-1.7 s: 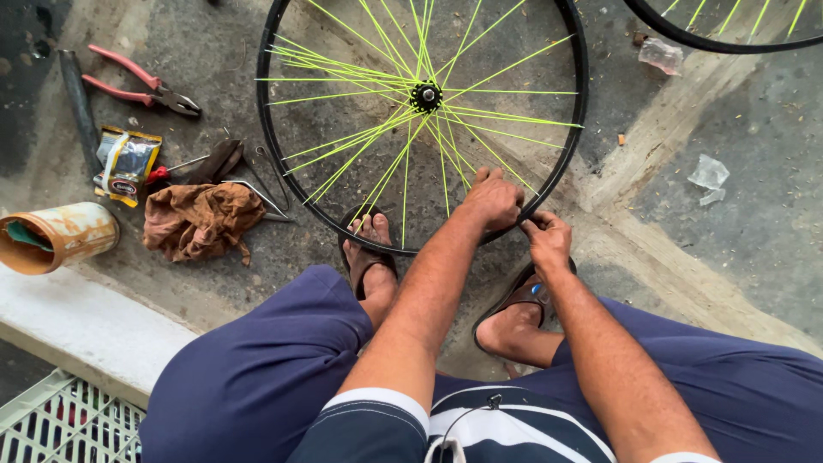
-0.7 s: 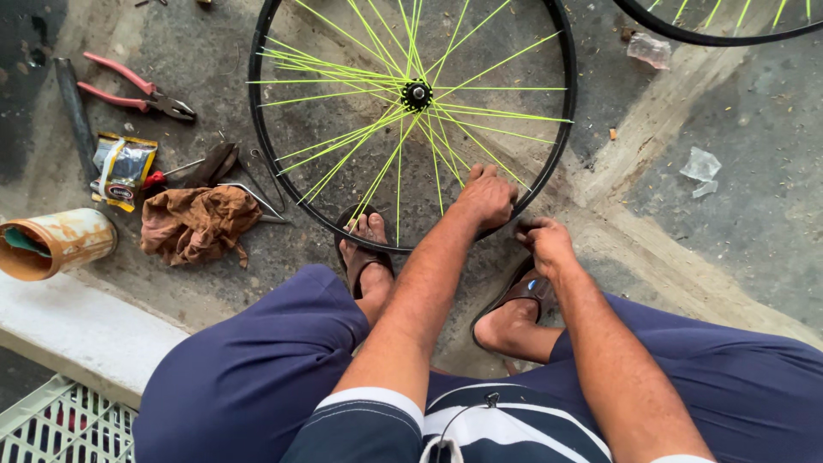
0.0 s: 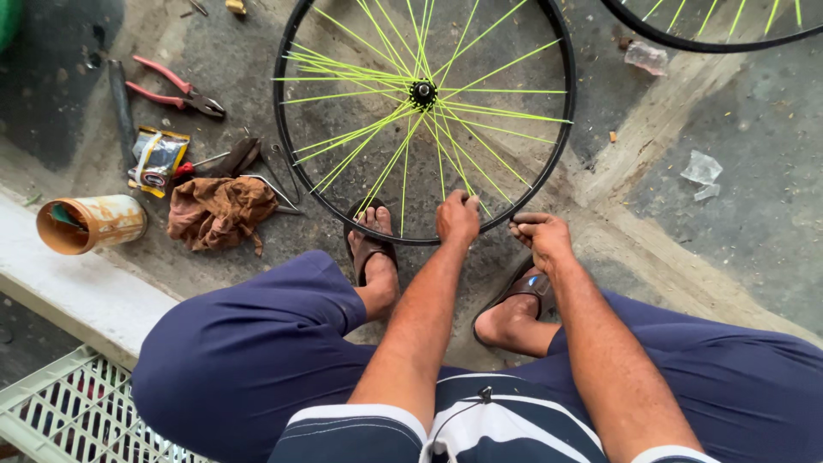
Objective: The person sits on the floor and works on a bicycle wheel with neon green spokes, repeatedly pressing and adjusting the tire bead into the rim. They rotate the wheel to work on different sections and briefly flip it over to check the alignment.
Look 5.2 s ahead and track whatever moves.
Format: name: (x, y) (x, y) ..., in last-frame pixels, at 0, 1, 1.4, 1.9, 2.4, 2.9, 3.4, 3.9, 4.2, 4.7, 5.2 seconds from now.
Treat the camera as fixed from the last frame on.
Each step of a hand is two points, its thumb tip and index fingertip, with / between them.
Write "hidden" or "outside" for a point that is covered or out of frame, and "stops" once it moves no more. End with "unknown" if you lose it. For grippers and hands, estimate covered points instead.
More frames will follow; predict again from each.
black bicycle wheel with neon green spokes: (424, 93) (404, 121) (390, 127) (398, 110) (398, 112) (399, 109) (400, 113) (406, 112) (403, 109) (405, 112) (412, 113)
left hand: (478, 195)/(468, 193) (483, 214)/(474, 212) (500, 193)/(488, 186) (504, 192)/(491, 190) (503, 192)/(491, 192) (502, 189)/(489, 189) (512, 208)/(513, 183) (508, 205)/(511, 185) (509, 210)/(509, 180) (501, 197)/(507, 186) (484, 199)/(481, 193)
right hand: (522, 225)/(518, 218) (519, 203)/(517, 197) (520, 208)/(521, 201) (521, 207)/(535, 199) (517, 211)/(529, 204) (521, 208)/(525, 201) (518, 210)/(519, 201) (515, 213)/(518, 206) (511, 216)/(517, 203) (820, 350)/outside (585, 356)/(606, 349)

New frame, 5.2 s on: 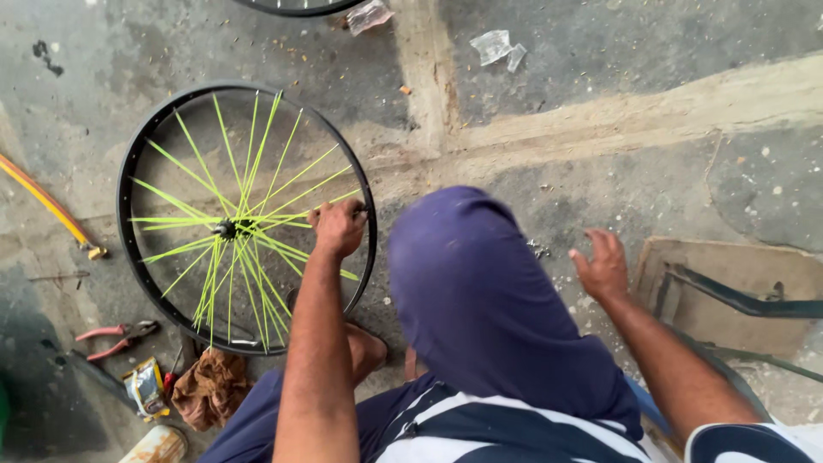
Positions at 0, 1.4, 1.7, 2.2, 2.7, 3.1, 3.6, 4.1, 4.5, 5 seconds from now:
black bicycle wheel with neon green spokes: (246, 220) (272, 185) (257, 197) (255, 207) (258, 195) (266, 198) (265, 203) (267, 199) (270, 201) (276, 213)
handful of small metal spoke nipples: (538, 250) (538, 250) (550, 232) (573, 203) (596, 172) (552, 190) (557, 189) (557, 192) (545, 199) (547, 205)
left hand: (364, 217)/(362, 212) (373, 235)/(368, 231) (362, 233)/(355, 230) (357, 237)/(352, 234) (363, 244)/(356, 242) (365, 250)/(360, 249) (368, 253)/(363, 251) (368, 254)/(362, 251) (374, 247)/(368, 244) (569, 374)/(541, 326)
right hand: (572, 254)/(586, 232) (534, 194)/(570, 156) (541, 197)/(520, 181) (545, 195)/(532, 188) (601, 168)/(598, 161) (556, 183)/(555, 176) (568, 175)/(563, 168) (559, 173)/(556, 171) (548, 194)/(551, 191) (544, 211)/(546, 205)

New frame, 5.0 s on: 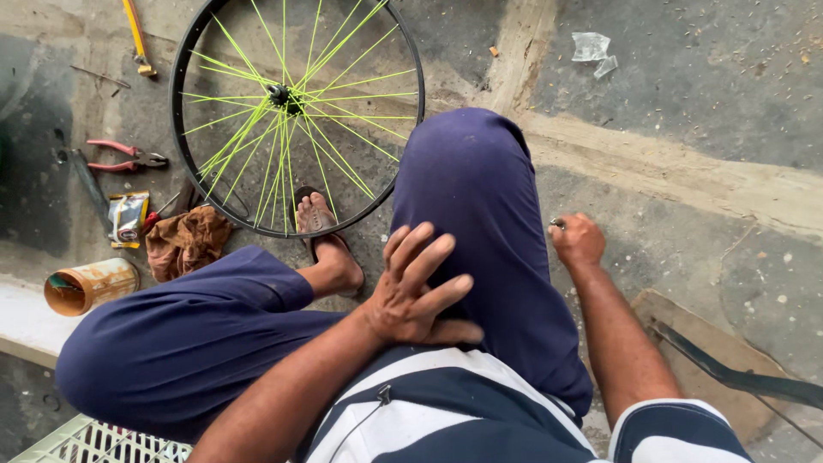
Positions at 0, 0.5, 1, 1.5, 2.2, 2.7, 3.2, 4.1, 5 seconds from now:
black bicycle wheel with neon green spokes: (296, 103) (296, 103) (296, 103) (296, 103) (296, 103) (296, 103) (335, 123) (323, 103) (327, 99)
handful of small metal spoke nipples: (558, 224) (577, 217) (583, 225) (587, 232) (593, 242) hidden hidden hidden hidden
left hand: (480, 341)/(470, 275) (488, 322)/(487, 268) (488, 324)/(487, 267) (489, 322)/(489, 264) (492, 318)/(492, 259) (387, 240)/(345, 183) (342, 123)/(346, 130) (325, 143)/(311, 141) (339, 130)/(320, 129)
right hand: (552, 228)/(557, 224) (566, 217)/(565, 210) (580, 204)/(578, 201) (568, 221)/(571, 222) (595, 225)/(595, 222) (588, 206)/(597, 207) (622, 147)/(615, 155) (473, 133)/(473, 134) (474, 135)/(475, 135)

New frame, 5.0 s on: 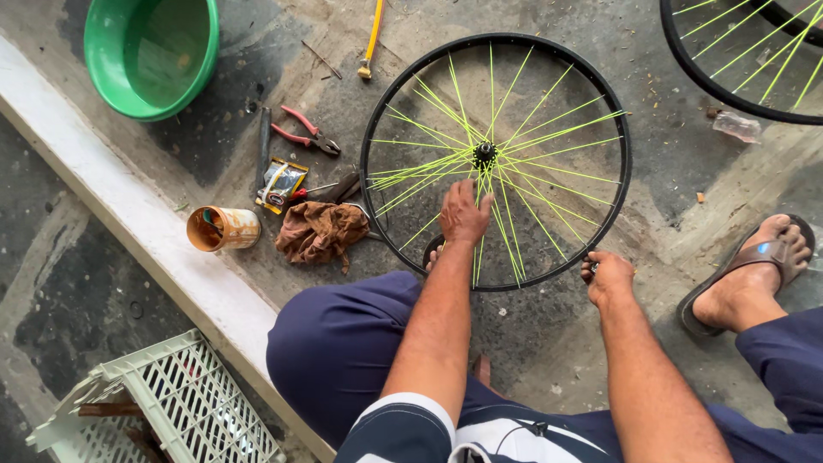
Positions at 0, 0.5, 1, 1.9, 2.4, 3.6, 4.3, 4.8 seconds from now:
black bicycle wheel with neon green spokes: (494, 161) (495, 158) (495, 162) (475, 155) (474, 155) (478, 157) stops
left hand: (492, 194)/(473, 182) (483, 188)/(475, 184) (492, 217)/(481, 211) (547, 244)/(538, 244) (555, 239)/(542, 238) (554, 239)/(547, 240) (562, 251)/(561, 249) (560, 248)/(562, 247)
right hand: (591, 252)/(593, 253) (594, 251)/(597, 252) (592, 254)/(594, 252) (584, 249)/(585, 244) (572, 263)/(575, 260) (570, 260)/(574, 257) (567, 261)/(570, 258) (575, 266)/(574, 257)

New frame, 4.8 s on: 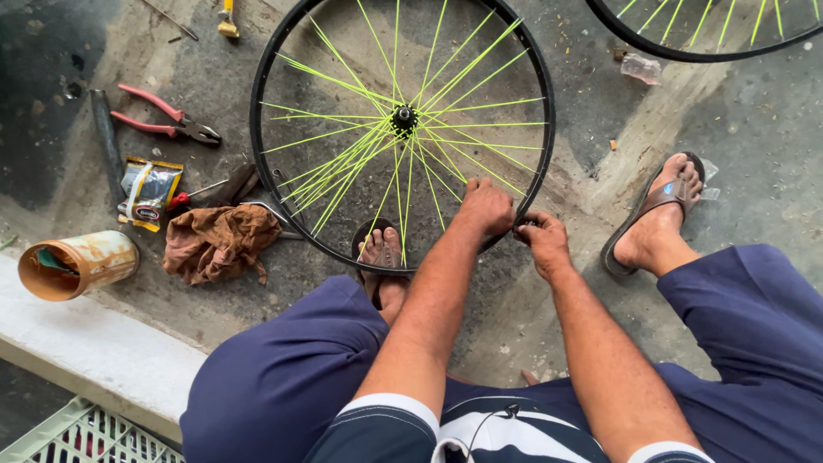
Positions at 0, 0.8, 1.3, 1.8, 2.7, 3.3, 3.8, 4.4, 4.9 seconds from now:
black bicycle wheel with neon green spokes: (403, 123) (397, 117) (398, 123) (404, 126) (410, 133) (424, 118) (422, 113) stops
left hand: (507, 214)/(508, 211) (507, 214)/(503, 213) (508, 214)/(504, 214) (511, 219)/(508, 216) (487, 206)/(468, 211) (506, 219)/(493, 212) (507, 216)/(496, 205) stops
right hand: (521, 226)/(518, 217) (528, 219)/(522, 217) (524, 224)/(523, 223) (520, 228)/(517, 223) (518, 228)/(517, 221) (528, 236)/(530, 231) (522, 235)/(522, 227) (542, 226)/(545, 225) (525, 231)/(527, 226)

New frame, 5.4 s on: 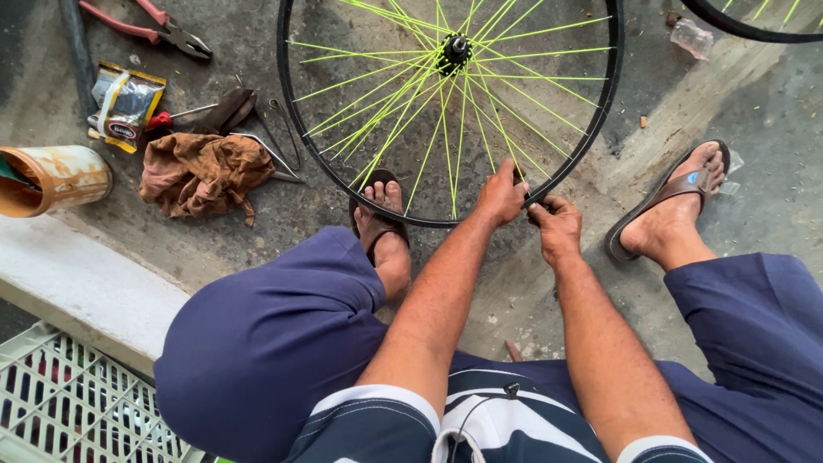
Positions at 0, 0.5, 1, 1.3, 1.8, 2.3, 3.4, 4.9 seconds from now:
black bicycle wheel with neon green spokes: (450, 55) (448, 54) (456, 52) (453, 73) (458, 76) (468, 70) (468, 76) (466, 63)
left hand: (526, 185)/(516, 170) (529, 189)/(514, 170) (530, 189)/(512, 173) (531, 192)/(528, 192) (538, 189)/(533, 188) (539, 193)/(535, 191) (536, 155)/(530, 156) (423, 54)/(422, 48)
right hand: (530, 205)/(534, 199) (530, 204)/(536, 196) (550, 218)/(556, 212) (546, 224)/(553, 218) (537, 202)/(536, 202) (540, 201)/(539, 194) (544, 202)/(541, 192) (542, 192)/(539, 185)

